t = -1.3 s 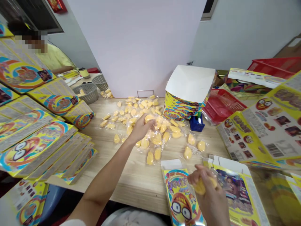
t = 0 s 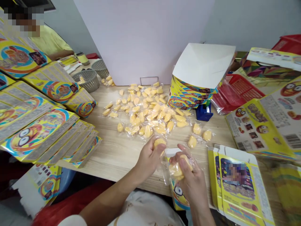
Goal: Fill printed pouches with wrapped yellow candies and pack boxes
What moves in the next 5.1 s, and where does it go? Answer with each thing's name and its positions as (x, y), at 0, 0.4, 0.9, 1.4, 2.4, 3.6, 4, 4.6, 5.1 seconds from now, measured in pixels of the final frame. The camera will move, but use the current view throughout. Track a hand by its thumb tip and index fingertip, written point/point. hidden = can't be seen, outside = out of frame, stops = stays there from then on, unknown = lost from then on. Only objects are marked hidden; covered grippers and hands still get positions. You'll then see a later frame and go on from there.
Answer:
yellow cartoon-printed candy box: (179, 191) (179, 191) (179, 191) (179, 191) (179, 191) (179, 191) (179, 191) (172, 192) (172, 194)
handful of wrapped yellow candies: (179, 168) (201, 172) (193, 203) (205, 184) (206, 178) (225, 216) (236, 175) (180, 153) (183, 155)
wrapped yellow candy: hidden hidden hidden (173, 112) (177, 154) (192, 158) (180, 145) hidden hidden
left hand: (166, 144)/(168, 147) (173, 123)/(171, 120) (183, 126)/(183, 119) (177, 109)/(177, 116) (164, 133)/(208, 148) (185, 147)/(193, 140) (180, 143)/(182, 143) (172, 164)/(173, 163) (173, 166)/(169, 167)
right hand: (177, 156)/(176, 145) (196, 167)/(195, 157) (194, 194)/(186, 184) (204, 180)/(202, 171) (204, 174)/(203, 168) outside/(206, 195) (232, 174)/(232, 172) (179, 153)/(179, 152) (174, 151)/(174, 149)

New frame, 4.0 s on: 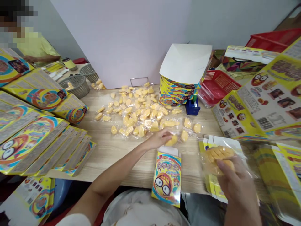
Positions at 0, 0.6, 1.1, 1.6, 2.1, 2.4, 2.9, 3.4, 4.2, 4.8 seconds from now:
yellow cartoon-printed candy box: (167, 178) (166, 183) (166, 186) (166, 186) (167, 187) (167, 187) (167, 191) (163, 171) (153, 184) (155, 188)
handful of wrapped yellow candies: (220, 159) (172, 147) (175, 149) (169, 149) hidden hidden hidden hidden hidden hidden
left hand: (171, 138)/(173, 137) (166, 159)/(168, 158) (167, 160)/(164, 163) (164, 154)/(166, 141) (168, 157)/(167, 156) (164, 154)/(165, 155) (172, 165)/(164, 168) (156, 147)/(151, 140) (152, 156)/(152, 149) (156, 169)/(157, 166)
right hand: (216, 159)/(217, 157) (172, 148)/(171, 147) (167, 146)/(168, 145) (171, 146)/(168, 143) (172, 138)/(170, 140) (165, 157)/(166, 162) (167, 171)/(164, 168) (172, 160)/(176, 149) (168, 163)/(167, 163) (167, 171)/(165, 168)

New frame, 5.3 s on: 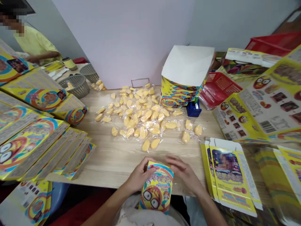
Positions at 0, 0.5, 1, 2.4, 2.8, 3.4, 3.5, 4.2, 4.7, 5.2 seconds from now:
yellow cartoon-printed candy box: (157, 186) (160, 178) (158, 169) (76, 151) outside (6, 146) stops
yellow cartoon-printed candy box: (230, 173) (230, 173) (230, 173) (230, 173) (230, 173) (201, 173) (187, 168) (171, 168) (165, 183) (164, 187)
left hand: (157, 169)/(155, 164) (159, 161)/(159, 159) (154, 147)/(153, 146) (86, 163)/(77, 127) (41, 131)/(41, 126) (177, 157)/(180, 149) (181, 153)/(175, 148) (167, 156)/(161, 146) (160, 160)/(163, 151) (161, 161)/(165, 158)
right hand: (172, 164)/(169, 159) (197, 104)/(195, 105) (202, 110)/(200, 112) (150, 160)/(147, 138) unknown

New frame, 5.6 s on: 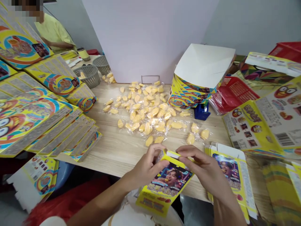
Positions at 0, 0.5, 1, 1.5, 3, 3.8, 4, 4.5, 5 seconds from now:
yellow cartoon-printed candy box: (165, 182) (163, 171) (156, 172) (153, 165) (173, 181) stops
handful of wrapped yellow candies: hidden hidden hidden hidden hidden (183, 138) (182, 142) (200, 148) (202, 152)
left hand: (166, 162)/(166, 147) (161, 149)/(165, 146) (158, 148)/(163, 149) (155, 142)/(159, 142) (166, 137)/(167, 134) (154, 123)/(164, 131) (155, 124)/(162, 133) (167, 129)/(165, 127) (159, 121)/(160, 126)
right hand: (181, 158)/(179, 157) (187, 164)/(182, 158) (210, 108)/(208, 109) (206, 114)/(204, 114) (178, 141)/(178, 134) (178, 133)/(171, 137) (175, 137)/(171, 141) (191, 145)/(192, 141) (197, 148)/(198, 146)

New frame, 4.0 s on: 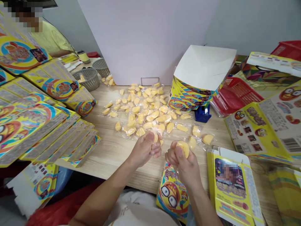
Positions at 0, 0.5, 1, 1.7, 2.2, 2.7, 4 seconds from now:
handful of wrapped yellow candies: (182, 149) (202, 155) (204, 159) (185, 171) (185, 166) (194, 168) (183, 156)
left hand: (153, 131)/(161, 140) (168, 133)/(165, 131) (158, 126)/(160, 130) (161, 144)/(165, 155) (153, 126)/(150, 121) (144, 125)/(160, 139) (172, 160)/(170, 162)
right hand: (175, 144)/(171, 148) (192, 151)/(194, 146) (199, 155)/(200, 151) (178, 171)/(173, 158) (180, 169)/(182, 156) (186, 172)/(195, 153) (182, 157)/(183, 154)

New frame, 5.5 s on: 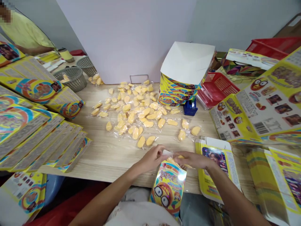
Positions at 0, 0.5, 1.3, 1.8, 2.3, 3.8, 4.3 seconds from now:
yellow cartoon-printed candy box: (168, 186) (169, 184) (167, 178) (156, 172) (156, 181) (154, 184) (156, 177)
left hand: (167, 156)/(168, 153) (171, 164)/(168, 163) (168, 165)/(162, 165) (158, 153)/(156, 155) (151, 160)/(153, 152) (151, 164)/(153, 162) (153, 155)/(156, 156)
right hand: (173, 160)/(174, 161) (166, 146)/(169, 148) (167, 167)/(167, 167) (171, 158)/(170, 151) (166, 159)/(169, 149) (162, 170)/(157, 164) (194, 105)/(192, 106)

